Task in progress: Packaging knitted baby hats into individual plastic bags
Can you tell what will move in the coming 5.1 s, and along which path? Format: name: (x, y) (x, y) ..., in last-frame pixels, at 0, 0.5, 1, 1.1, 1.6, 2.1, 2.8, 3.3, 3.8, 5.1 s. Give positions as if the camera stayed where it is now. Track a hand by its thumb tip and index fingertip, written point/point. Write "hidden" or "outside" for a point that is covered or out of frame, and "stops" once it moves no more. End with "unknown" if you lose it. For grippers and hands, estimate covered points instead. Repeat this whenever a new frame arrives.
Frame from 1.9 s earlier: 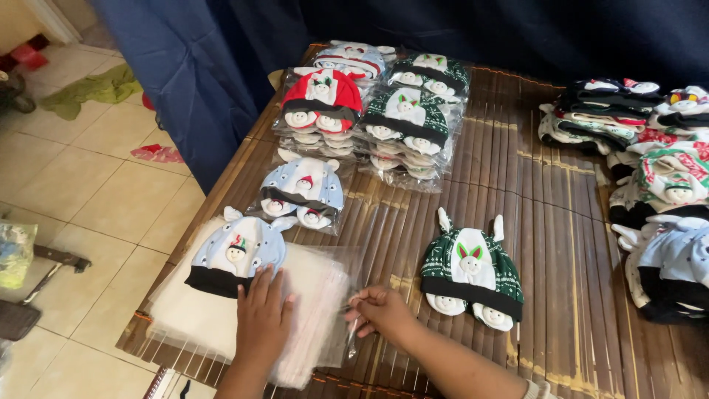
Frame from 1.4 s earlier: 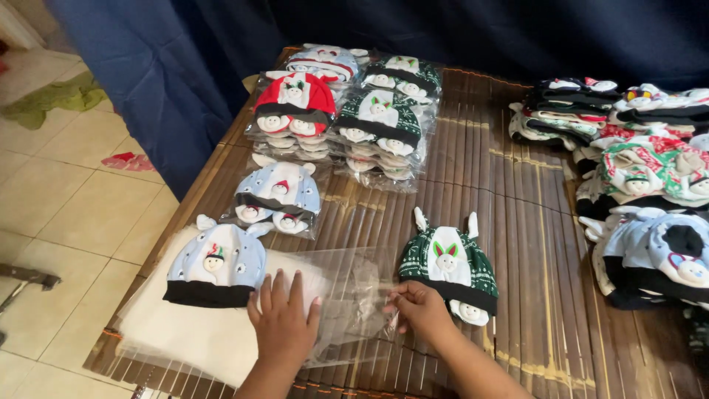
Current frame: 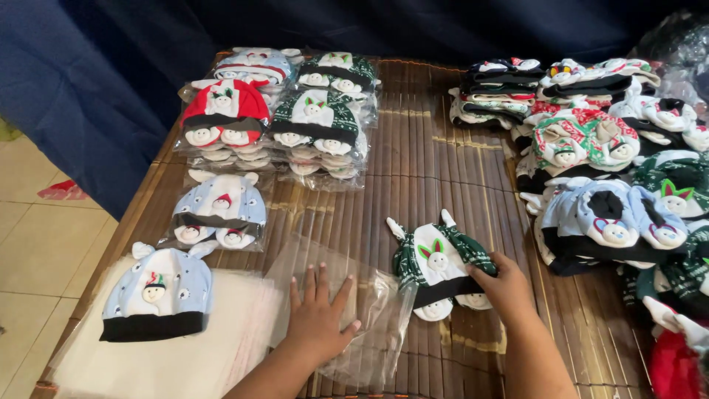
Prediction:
clear plastic bag: (338, 310) (339, 288) (346, 271) (346, 271) (346, 271) (346, 271) (346, 276) (342, 274) (340, 256) (336, 241)
green knitted bunny hat with booties: (441, 267) (454, 267) (452, 267) (453, 268) (447, 266) (439, 261) (433, 263) (434, 261) (464, 266) (455, 302)
left hand: (357, 322)/(346, 276) (349, 306)/(367, 263) (407, 298)/(435, 280) (409, 299)/(445, 285) (436, 294)/(451, 290) (437, 294)/(439, 282) (389, 288)/(372, 258) (369, 358)/(361, 308) (355, 325)/(352, 303) (346, 284)/(344, 281)
right hand: (473, 270)/(479, 266) (476, 274)/(492, 266) (471, 280)/(489, 265) (471, 281)/(490, 264) (468, 277)/(478, 258) (442, 305)/(450, 268) (443, 309)/(445, 272) (448, 308)/(451, 270) (485, 306)/(495, 271) (492, 348)/(484, 302)

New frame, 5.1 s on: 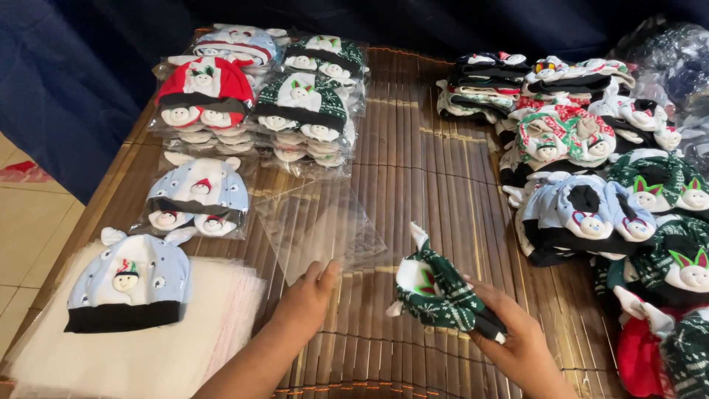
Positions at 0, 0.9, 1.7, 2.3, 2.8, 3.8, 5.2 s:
clear plastic bag: (321, 231) (318, 234) (321, 239) (327, 243) (324, 245) (362, 256) (368, 258)
green knitted bunny hat with booties: (439, 293) (404, 303) (409, 288) (391, 291) (381, 296) (375, 275) (376, 261)
left hand: (330, 274)/(327, 272) (336, 301)/(344, 277) (358, 306)/(353, 277) (339, 295)/(347, 273) (339, 297)/(341, 269) (406, 328)/(409, 293) (402, 319)/(408, 285)
right hand: (472, 337)/(466, 293) (429, 333)/(427, 295) (427, 306)/(433, 283) (405, 325)/(418, 290) (396, 333)/(405, 299) (400, 334)/(403, 299) (383, 329)/(383, 285)

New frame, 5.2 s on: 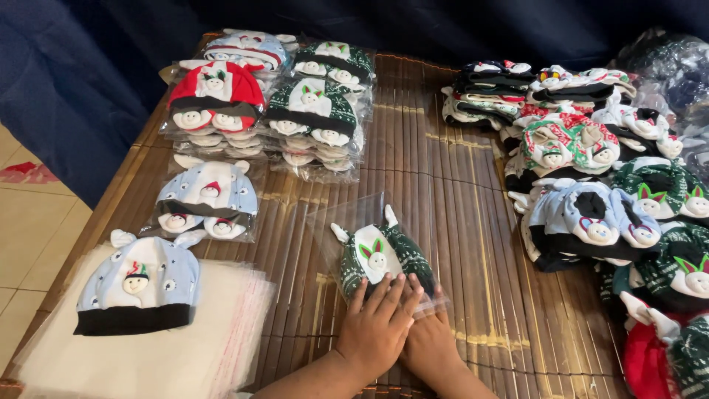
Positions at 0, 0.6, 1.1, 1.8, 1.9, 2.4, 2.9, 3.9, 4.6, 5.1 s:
clear plastic bag: (377, 259) (375, 256) (374, 254) (371, 261) (370, 262) (371, 258) (398, 266) (399, 267) (397, 277) (392, 280)
green knitted bunny hat with booties: (383, 263) (371, 241) (368, 237) (366, 234) (365, 235) (367, 232) (396, 243) (397, 242) (396, 249) (395, 250)
left hand: (410, 321)/(417, 286) (411, 324)/(421, 294) (410, 321)/(420, 292) (378, 301)/(375, 270) (349, 278)/(337, 251) (338, 266)/(323, 241) (355, 271)/(346, 238) (355, 269)/(345, 240) (355, 258)/(337, 228) (390, 251)/(395, 219)
right hand: (390, 331)/(391, 287) (366, 279)/(369, 254) (360, 282)/(355, 256) (413, 357)/(408, 362) (440, 329)/(437, 343) (420, 265)/(419, 264) (447, 286)/(447, 287) (436, 280)/(440, 270) (452, 269)/(459, 263) (399, 247)/(401, 221)

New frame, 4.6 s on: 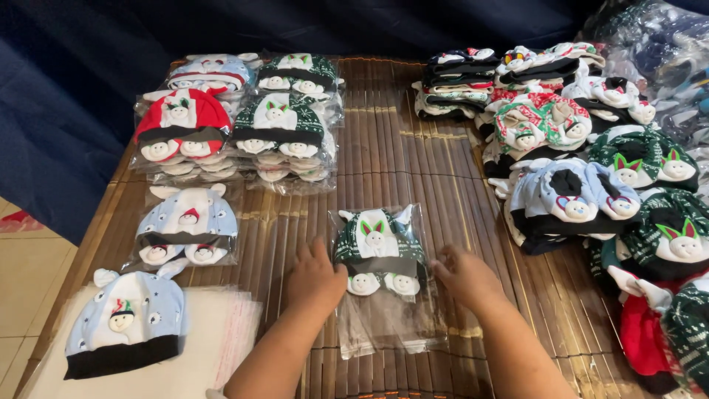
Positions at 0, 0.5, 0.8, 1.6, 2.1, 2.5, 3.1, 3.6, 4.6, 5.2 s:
clear plastic bag: (383, 279) (379, 283) (380, 282) (376, 285) (384, 282) (383, 280) (382, 279) (383, 281) (383, 256) (383, 247)
left hand: (339, 267)/(319, 238) (374, 255)/(375, 222) (378, 253)/(372, 223) (375, 250)/(370, 222) (330, 288)/(325, 275) (332, 304)/(325, 285) (332, 299)/(325, 285) (336, 307)/(326, 278) (326, 291)/(327, 270) (331, 289)/(337, 279)
right hand: (437, 265)/(445, 257) (383, 250)/(381, 223) (382, 249)/(384, 222) (380, 252)/(382, 220) (438, 274)/(441, 255) (437, 299)/(435, 293) (438, 298)/(437, 295) (436, 298)/(437, 293) (450, 288)/(448, 287) (438, 285)/(438, 282)

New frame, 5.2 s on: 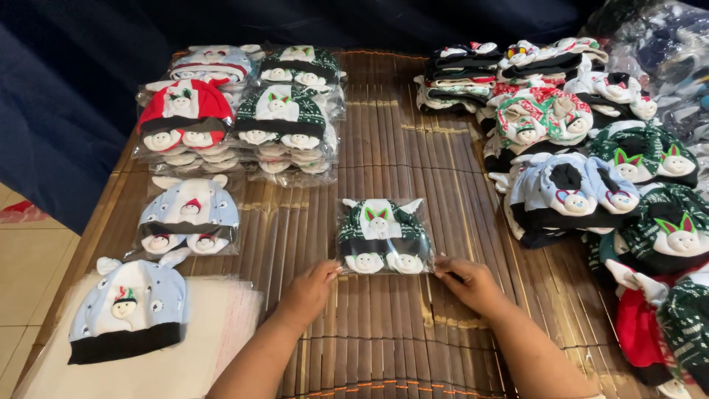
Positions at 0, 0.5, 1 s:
left hand: (331, 277)/(338, 267) (336, 275)/(330, 246) (333, 268)/(328, 248)

